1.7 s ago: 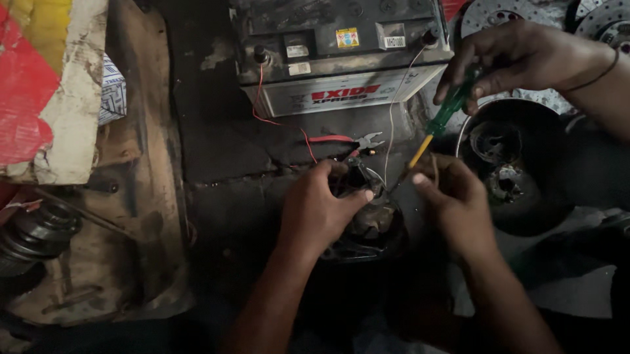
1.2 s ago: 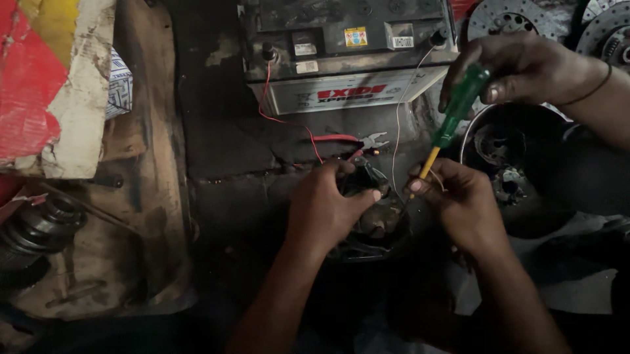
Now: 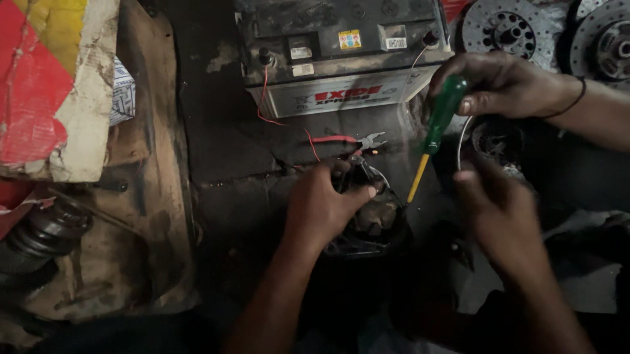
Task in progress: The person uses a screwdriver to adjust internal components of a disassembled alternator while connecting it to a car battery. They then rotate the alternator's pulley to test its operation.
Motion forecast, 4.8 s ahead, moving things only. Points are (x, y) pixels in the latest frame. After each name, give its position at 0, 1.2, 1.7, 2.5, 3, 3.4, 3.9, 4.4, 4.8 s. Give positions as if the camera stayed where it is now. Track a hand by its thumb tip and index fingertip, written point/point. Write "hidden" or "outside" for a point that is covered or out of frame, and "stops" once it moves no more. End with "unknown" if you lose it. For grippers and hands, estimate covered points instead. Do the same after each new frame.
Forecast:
thin white wire: (406, 133) (403, 194) (409, 136) (411, 142) (388, 154) (387, 148) (386, 148) (388, 143) (388, 143)
right hand: (455, 174)/(456, 159) (410, 213)/(411, 204) (402, 206)/(404, 201) (398, 207)/(396, 201) (426, 189)/(429, 179) (409, 193)/(407, 188) (411, 190)/(410, 187) stops

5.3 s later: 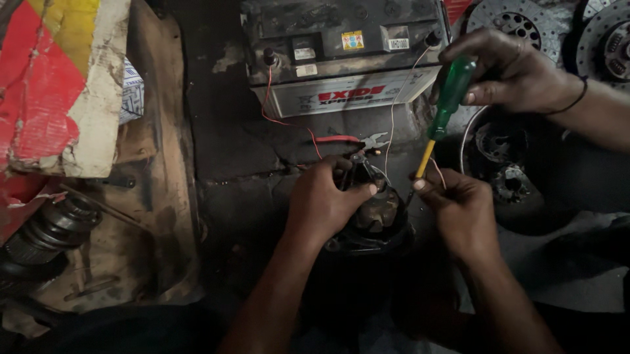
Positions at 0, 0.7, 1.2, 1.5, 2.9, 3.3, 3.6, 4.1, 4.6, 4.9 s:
thin white wire: (391, 141) (391, 143) (393, 145) (398, 144) (405, 146) (403, 144) (402, 145) (403, 145) (404, 146) (409, 146)
right hand: (416, 186)/(414, 184) (413, 187)/(412, 187) (414, 187)/(415, 184) (403, 198)/(406, 193) (442, 178)/(441, 180) (407, 198)/(410, 197) (406, 200)/(407, 199) (404, 202)/(404, 202) (462, 172)/(464, 182) (452, 194)/(443, 192)

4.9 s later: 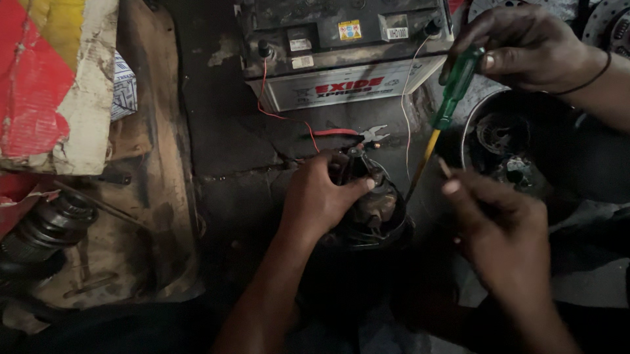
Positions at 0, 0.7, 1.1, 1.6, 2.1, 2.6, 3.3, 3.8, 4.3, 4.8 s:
dark metal alternator assembly: (372, 206) (372, 205) (372, 204) (372, 206) (371, 205) (373, 205) (373, 204) (366, 195) stops
thin white wire: (408, 138) (416, 136) (414, 135) (415, 136) (414, 136) (409, 133) (409, 134) (410, 127) (414, 119) (416, 129)
left hand: (372, 184)/(348, 165) (372, 183)/(349, 164) (373, 182)/(349, 164) (372, 183)/(350, 164) (374, 183)/(348, 164) (373, 182)/(347, 164) (372, 183)/(342, 162) (364, 176)/(337, 156) (363, 170)/(344, 148) (367, 171)/(351, 152)
right hand: (453, 187)/(444, 184) (406, 204)/(401, 199) (405, 203)/(401, 193) (407, 200)/(405, 195) (408, 202)/(402, 195) (420, 196)/(412, 191) (417, 194)/(411, 192) (431, 178)/(423, 177) (440, 181)/(430, 169) (430, 179)/(424, 174)

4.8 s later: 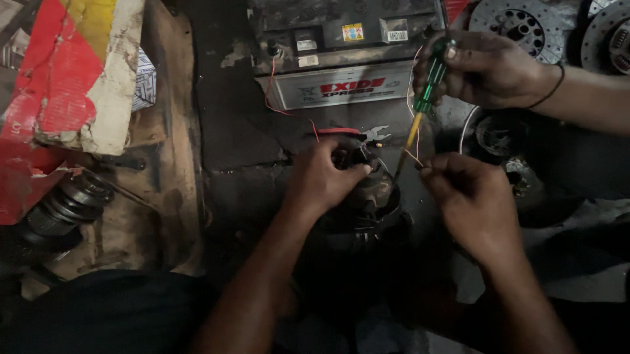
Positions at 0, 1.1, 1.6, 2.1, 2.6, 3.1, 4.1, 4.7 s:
right hand: (428, 175)/(423, 171) (405, 178)/(402, 174) (410, 175)/(404, 168) (404, 178)/(399, 173) (405, 178)/(400, 172) (407, 179)/(402, 173) (403, 176)/(400, 173) (407, 180)/(402, 173)

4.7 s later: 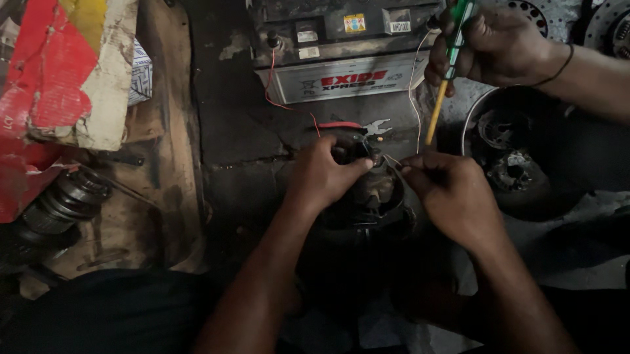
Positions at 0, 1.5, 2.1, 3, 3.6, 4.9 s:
thin white wire: (418, 118) (415, 116) (416, 118) (415, 115) (414, 114) (406, 120)
right hand: (409, 174)/(404, 167) (412, 173)/(405, 168) (416, 173)/(409, 168) (415, 172)/(408, 167) (409, 179)/(403, 174) (401, 186)/(396, 186)

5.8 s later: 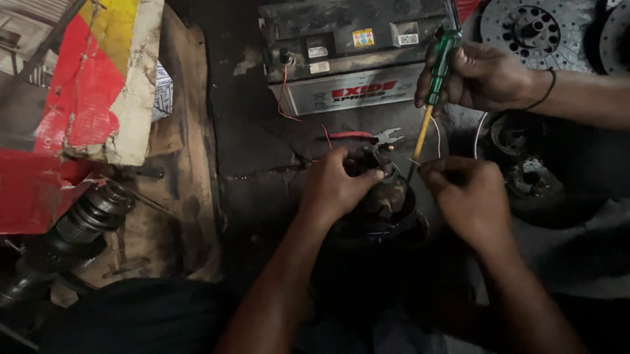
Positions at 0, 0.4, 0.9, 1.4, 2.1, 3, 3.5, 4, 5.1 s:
dark metal alternator assembly: (382, 198) (383, 197) (378, 188) (378, 188) (378, 188) (377, 179) (462, 158) (509, 154) (553, 207)
green and yellow screwdriver: (430, 104) (430, 104) (430, 104) (468, 147) (425, 175) (425, 175) hidden hidden hidden
thin white wire: (437, 130) (433, 137) (429, 128) (400, 155) (402, 164) (402, 164) hidden hidden hidden
thin red wire: (298, 120) (308, 116) (307, 112) (330, 130) stops
left hand: (381, 175)/(360, 163) (378, 177)/(367, 160) (326, 169)/(326, 154) (383, 146)/(375, 139) (377, 130)/(372, 134) (370, 128)/(368, 128) (365, 107)/(403, 118) (429, 167)/(423, 118) (469, 241)/(460, 125)
right hand: (427, 175)/(421, 169) (465, 147)/(461, 150) (448, 159)/(444, 155) (444, 189)/(450, 181) (436, 183)/(436, 171) (387, 177)/(381, 205) (478, 160)/(459, 173) (544, 151)/(490, 202) (486, 252)/(520, 155)

